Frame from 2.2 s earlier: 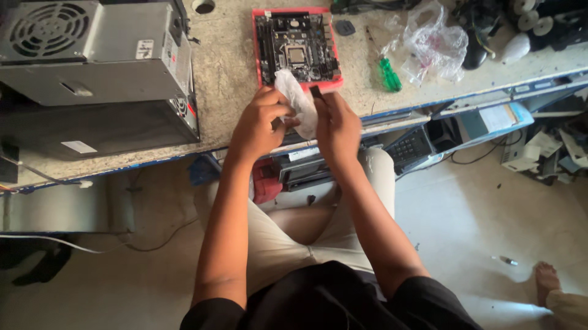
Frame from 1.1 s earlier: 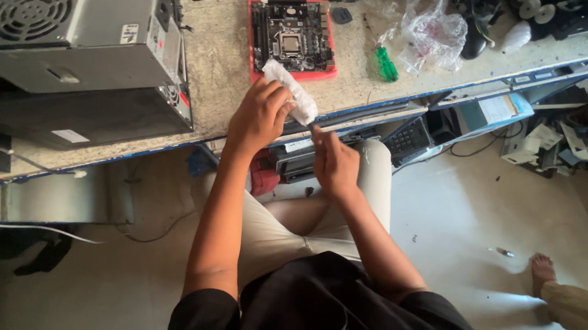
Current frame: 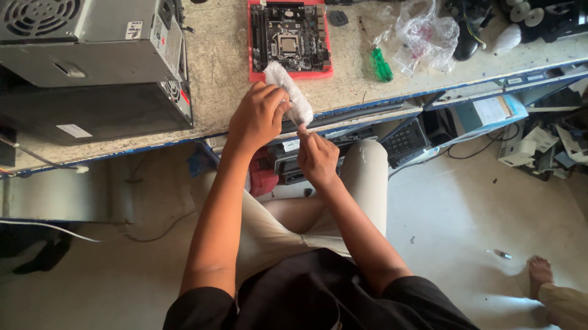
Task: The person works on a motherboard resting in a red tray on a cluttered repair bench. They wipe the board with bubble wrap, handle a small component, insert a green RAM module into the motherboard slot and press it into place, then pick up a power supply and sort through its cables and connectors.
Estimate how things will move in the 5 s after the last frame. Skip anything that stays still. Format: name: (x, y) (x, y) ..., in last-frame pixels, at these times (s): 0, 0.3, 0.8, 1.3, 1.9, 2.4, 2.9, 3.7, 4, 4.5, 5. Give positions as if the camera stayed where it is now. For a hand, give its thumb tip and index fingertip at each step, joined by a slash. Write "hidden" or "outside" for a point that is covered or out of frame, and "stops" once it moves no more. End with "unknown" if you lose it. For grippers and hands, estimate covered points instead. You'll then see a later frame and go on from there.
bubble wrap pouch: (290, 93) (291, 92) (285, 87) (285, 106) (285, 105) (291, 110) (291, 106) (295, 95) (279, 98) (311, 96) (303, 97)
flat black cutter: (301, 129) (311, 147) (314, 76) (305, 77) (303, 79) (306, 78) (310, 74) (343, 59) (284, 67) (270, 83) (286, 101)
left hand: (290, 103)/(284, 102) (288, 100)/(284, 100) (286, 117)/(288, 105) (294, 133)/(282, 133) (270, 103)/(255, 95) (271, 103)/(276, 92) (274, 90)/(269, 81) (272, 83)/(268, 78) (268, 87)/(267, 76) (270, 85)/(265, 87) (267, 86)/(267, 86)
right hand: (304, 137)/(300, 130) (314, 152)/(316, 143) (298, 96)/(302, 85) (297, 102)/(300, 93) (284, 113)/(296, 92) (303, 110)/(302, 99) (295, 107)/(303, 90) (303, 94)/(323, 68) (289, 82)/(298, 55) (278, 95)/(274, 81) (290, 109)/(289, 100)

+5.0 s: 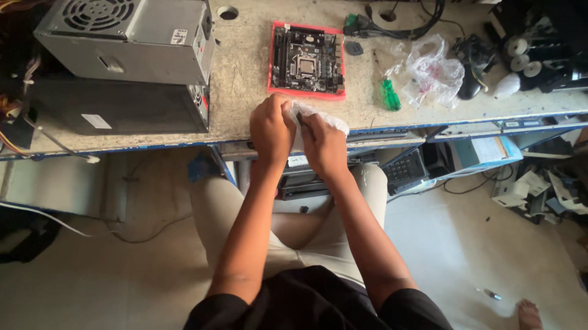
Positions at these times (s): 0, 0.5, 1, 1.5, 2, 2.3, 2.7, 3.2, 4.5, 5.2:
bubble wrap pouch: (317, 117) (323, 120) (318, 121) (304, 120) (307, 127) (313, 131) (318, 128) (318, 136) (331, 132) (325, 129)
flat black cutter: (300, 119) (293, 106) (308, 100) (323, 94) (321, 75) (328, 74) (340, 67) (332, 82) (362, 84) (355, 83)
green RAM module: hidden hidden hidden hidden (305, 107) (306, 109) (317, 102) (310, 114) (257, 90) (309, 110)
left hand: (285, 104)/(285, 104) (287, 105)/(284, 109) (284, 101)/(283, 102) (285, 97)/(281, 98) (287, 119)/(298, 102) (295, 133)/(305, 115) (304, 134)/(306, 112) (309, 122)/(301, 118) (233, 77)/(230, 76) (319, 107)/(320, 93)
right hand: (304, 127)/(303, 119) (297, 115)/(298, 107) (304, 132)/(301, 123) (319, 104)/(323, 90) (321, 83)/(327, 81) (326, 83)/(333, 75) (338, 75)/(340, 77) (332, 90)/(335, 86) (360, 90)/(356, 98) (353, 91)/(349, 95)

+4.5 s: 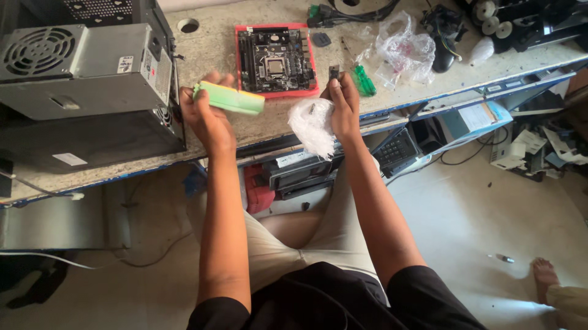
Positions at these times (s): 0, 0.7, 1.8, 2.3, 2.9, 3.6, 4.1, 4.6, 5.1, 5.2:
bubble wrap pouch: (312, 126) (307, 125) (306, 126) (302, 126) (296, 124) (299, 122) (302, 117) stops
flat black cutter: (334, 73) (328, 74) (324, 75) (322, 76) (317, 78) (327, 77) (332, 73) (347, 74) (327, 73) (325, 74)
green RAM module: (230, 98) (281, 111) (273, 109) (271, 111) (267, 113) (263, 116) (261, 117) (270, 114) (279, 110) (279, 112)
left hand: (202, 90)/(199, 89) (291, 106)/(288, 92) (289, 116)/(279, 98) (285, 117)/(279, 98) (268, 113)/(256, 95) (282, 119)/(265, 104) (287, 114)/(271, 97) (283, 109)/(275, 91) (290, 110)/(275, 89) (289, 109)/(275, 92)
right hand: (334, 80)/(331, 89) (327, 82)/(324, 87) (323, 82)/(322, 90) (323, 82)/(320, 86) (317, 86)/(317, 86) (326, 84)/(326, 84) (329, 81)/(331, 81) (340, 81)/(340, 84) (325, 81)/(326, 83) (324, 83)/(325, 85)

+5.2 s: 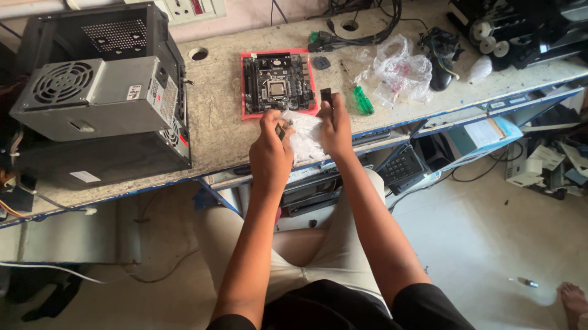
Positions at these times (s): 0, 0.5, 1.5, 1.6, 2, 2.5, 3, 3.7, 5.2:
bubble wrap pouch: (304, 137) (308, 131) (347, 116) (401, 73) (450, 20) stops
flat black cutter: (326, 95) (336, 100) (387, 78) hidden hidden hidden hidden hidden hidden
green RAM module: (280, 132) (279, 138) (235, 150) (238, 150) (239, 149) (239, 147) (238, 147) (244, 152) (250, 131)
small narrow labelled component: hidden hidden (255, 116) (261, 118) (265, 118) (267, 118) hidden hidden (458, 78)
left hand: (290, 129)/(276, 113) (299, 122)/(281, 122) (242, 123)/(225, 114) (246, 126)/(229, 117) (250, 124)/(234, 115) (252, 123)/(235, 114) (249, 117)/(241, 112) (225, 113)/(240, 115) (208, 110)/(231, 110)
right hand: (325, 104)/(326, 106) (335, 104)/(334, 108) (399, 83)/(389, 90) (450, 58)/(451, 54) (508, 39)/(510, 35) (412, 62)/(407, 56) (380, 101)/(376, 97) (451, 80)/(455, 81) (346, 75)/(352, 71)

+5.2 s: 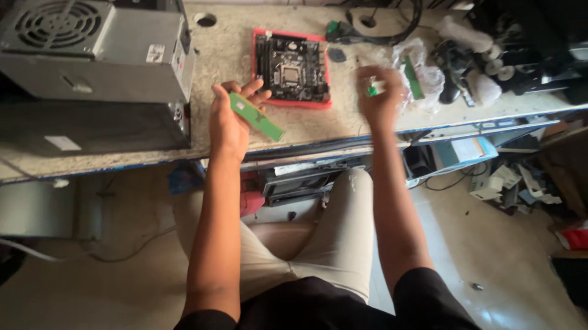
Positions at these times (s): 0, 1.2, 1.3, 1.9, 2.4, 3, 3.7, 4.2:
green RAM module: (255, 116) (303, 59) (299, 61) (313, 61) (306, 77) (302, 77) (327, 80) (324, 78)
black motherboard: (291, 69) (281, 70) (279, 71) (281, 82) (289, 85) stops
red tray: (291, 71) (282, 72) (280, 74) (282, 85) (290, 88) stops
left hand: (214, 87)/(237, 90) (268, 107)/(268, 97) (270, 110)/(269, 100) (277, 124)/(274, 112) (279, 111)/(263, 74) (278, 114)/(266, 72) (278, 113)/(263, 68) (275, 114)/(255, 58)
right hand: (362, 74)/(370, 70) (308, 93)/(309, 80) (307, 93)/(304, 81) (308, 92)/(314, 76) (299, 104)/(316, 71) (297, 106)/(312, 72) (312, 96)/(314, 83) (311, 94)/(316, 78)

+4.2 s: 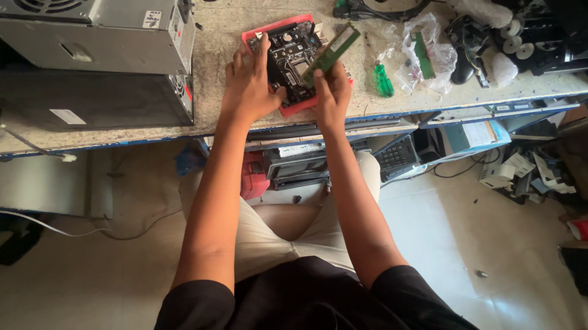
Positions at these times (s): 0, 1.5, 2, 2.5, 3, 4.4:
green RAM module: (331, 55) (308, 52) (285, 57) (282, 61) hidden (296, 54)
right hand: (317, 72)/(323, 55) (304, 82)/(315, 48) (300, 76)/(292, 50) (296, 81)/(290, 63) (311, 46)/(309, 41) (296, 66)/(292, 44)

